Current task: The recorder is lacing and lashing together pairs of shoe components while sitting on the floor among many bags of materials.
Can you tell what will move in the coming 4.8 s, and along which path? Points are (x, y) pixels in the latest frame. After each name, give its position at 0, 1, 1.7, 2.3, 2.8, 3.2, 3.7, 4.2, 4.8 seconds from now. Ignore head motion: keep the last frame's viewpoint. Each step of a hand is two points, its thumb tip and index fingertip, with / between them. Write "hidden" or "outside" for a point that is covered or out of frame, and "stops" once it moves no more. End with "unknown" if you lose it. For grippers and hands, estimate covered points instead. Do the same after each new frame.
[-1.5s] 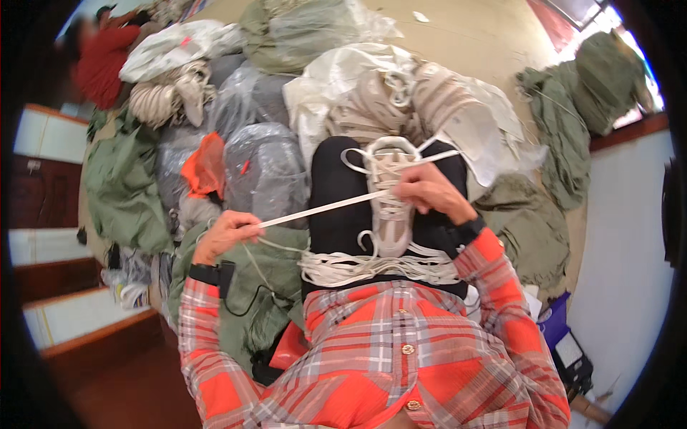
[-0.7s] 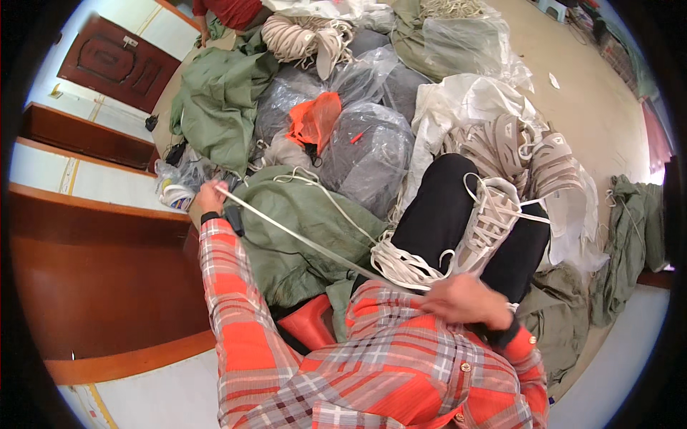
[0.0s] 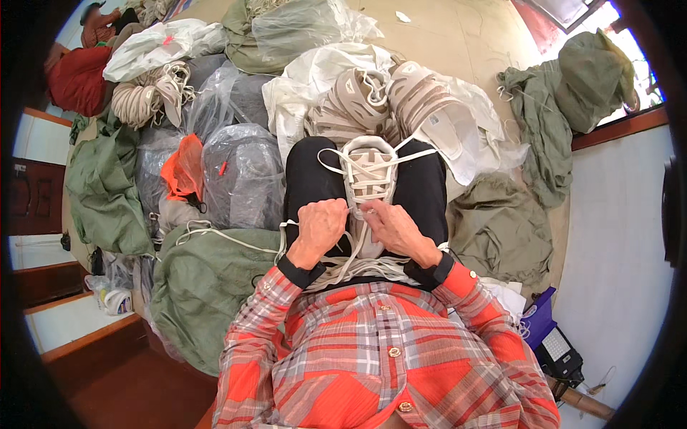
cream flat shoelace: (352, 249) (352, 243) (353, 241) (381, 190) (473, 219) (413, 209) (435, 205) stops
left hand: (347, 209)/(339, 213) (341, 208)/(336, 212) (350, 210)/(347, 202) (354, 205)/(353, 218) (354, 208)/(351, 200) (354, 203)/(353, 196) (373, 209)/(375, 194) (362, 204)/(379, 191) (374, 193)/(375, 191)
right hand: (368, 215)/(365, 211) (365, 212)/(353, 204) (396, 189)/(397, 177) (466, 153)/(461, 145) (636, 229)/(637, 226) (453, 193)/(452, 185) (392, 209)/(395, 201) (391, 209)/(392, 204) (397, 203)/(395, 190)

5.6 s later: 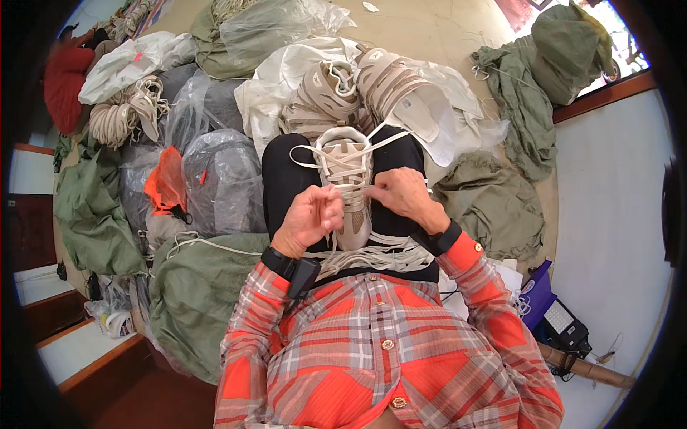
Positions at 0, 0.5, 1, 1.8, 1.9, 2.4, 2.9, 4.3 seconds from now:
cream flat shoelace: (352, 188) (257, 191) (218, 207) (269, 214) (268, 215) (263, 214) (263, 216) (441, 176)
left hand: (329, 190)/(329, 198) (103, 228)/(102, 228) (69, 228)/(70, 229) (319, 184)/(315, 188) (320, 185)/(316, 188) (322, 187)/(318, 188) (326, 182)/(321, 185) (323, 185)/(331, 175)
right hand: (368, 194)/(382, 193) (374, 216)/(384, 212) (306, 221)/(312, 218) (345, 195)/(342, 184) (341, 201)/(337, 188) (344, 201)/(332, 186) (342, 184)/(340, 181) (617, 185)/(615, 183)

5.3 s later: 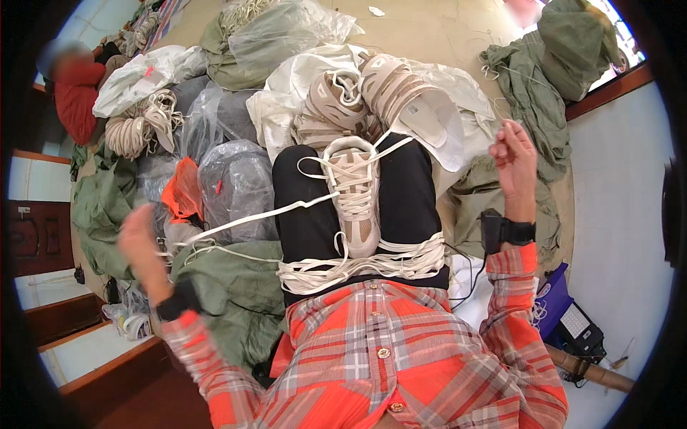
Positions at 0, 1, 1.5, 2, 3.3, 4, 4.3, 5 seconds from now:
cream flat shoelace: (263, 216) (285, 214) (287, 211) (288, 211) (385, 186) (403, 248) (377, 215) (371, 210)
left hand: (144, 214)/(147, 204) (339, 188)/(335, 189) (343, 189)/(336, 189) (348, 189)/(343, 185) (323, 225)/(329, 212) (384, 210)/(384, 203) (357, 190)/(352, 181) (355, 181)/(364, 178)
right hand: (510, 127)/(503, 120) (429, 172)/(422, 171) (377, 191)/(378, 187) (358, 193)/(349, 176) (457, 185)/(466, 191) (426, 179)/(422, 179) (380, 184)/(382, 185) (380, 184)/(384, 182)

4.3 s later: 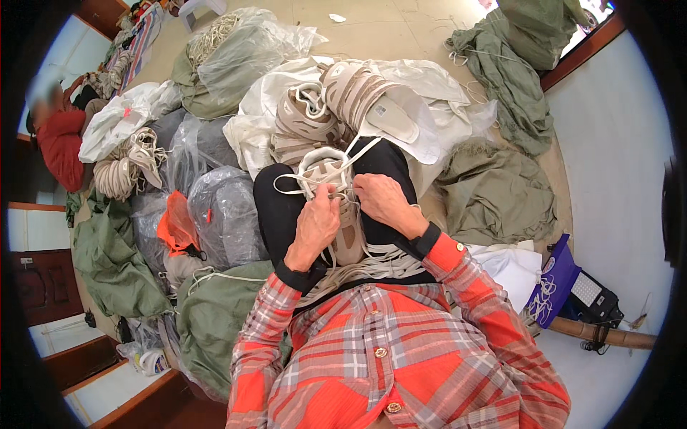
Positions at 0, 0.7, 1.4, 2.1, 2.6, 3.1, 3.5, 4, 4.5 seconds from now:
cream flat shoelace: (360, 220) (354, 216) (337, 197) (231, 212) (291, 254) (310, 246) (314, 241) (271, 240) (305, 209)
left hand: (336, 199)/(330, 191) (333, 190)/(343, 186) (325, 195)/(324, 190) (98, 258)/(98, 259) (268, 215)/(277, 209) (305, 204)/(303, 194) (300, 197)/(296, 190) (306, 198)/(295, 185) (297, 215)/(298, 224)
right hand: (358, 189)/(361, 190) (359, 189)/(362, 186) (352, 196)/(359, 191) (344, 177)/(342, 174) (314, 243)/(316, 237) (323, 199)/(323, 191) (317, 205)/(313, 197) (320, 191)/(316, 191) (349, 160)/(349, 158)

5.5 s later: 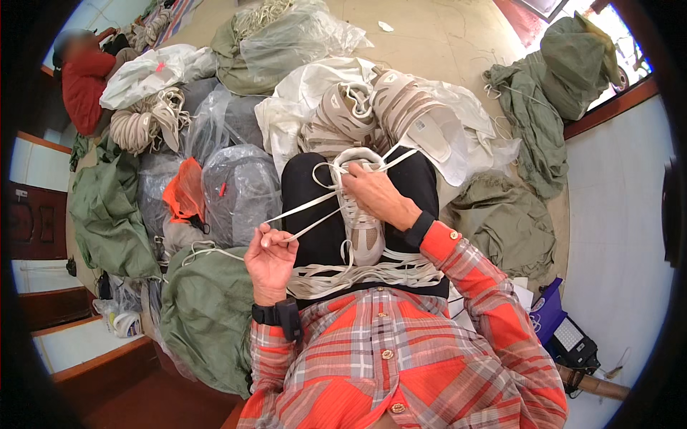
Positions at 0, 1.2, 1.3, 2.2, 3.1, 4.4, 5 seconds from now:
cream flat shoelace: (303, 210) (447, 181) (452, 187) (380, 226) (359, 207) (356, 196) (365, 193)
left hand: (255, 230)/(262, 228) (386, 194)/(391, 185) (393, 204)/(397, 198) (364, 190)/(362, 184) (355, 177)/(350, 176) (368, 164)/(367, 159) (348, 162)/(352, 163)
right hand: (351, 186)/(350, 182) (560, 153)/(553, 152) (546, 155)/(539, 156) (386, 186)/(388, 183) (363, 202)/(371, 193) (362, 207)/(372, 207) (365, 146)/(365, 150)

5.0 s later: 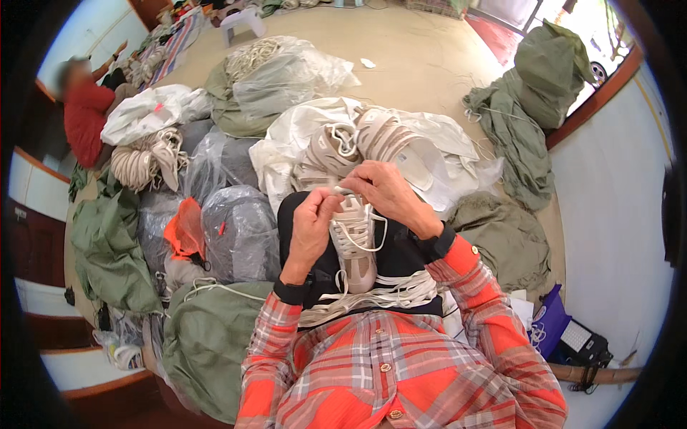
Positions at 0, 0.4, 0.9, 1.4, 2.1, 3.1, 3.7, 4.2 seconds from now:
cream flat shoelace: (354, 225) (346, 242) (349, 229) (349, 229) hidden hidden hidden hidden
beige shoe upper with laces: (353, 238) (353, 238) (346, 239) (339, 243) (369, 263) hidden hidden hidden
beige unlaced shoe upper: (421, 163) (421, 163) (421, 163) (411, 172) (417, 167) (346, 247) (353, 247) (351, 240)
left hand: (337, 198)/(341, 199) (341, 227)/(343, 220) (338, 203)/(329, 199) (327, 210)/(331, 208) (375, 151)/(384, 148) (330, 229)/(319, 221) (352, 254)/(326, 220) (329, 253)/(331, 249)
right hand: (350, 182)/(351, 186) (345, 230)/(343, 225) (439, 178)/(444, 165) (421, 196)/(418, 187) (444, 166)/(437, 155) (352, 224)/(354, 223) (351, 223)/(352, 212) (381, 282)/(383, 278)

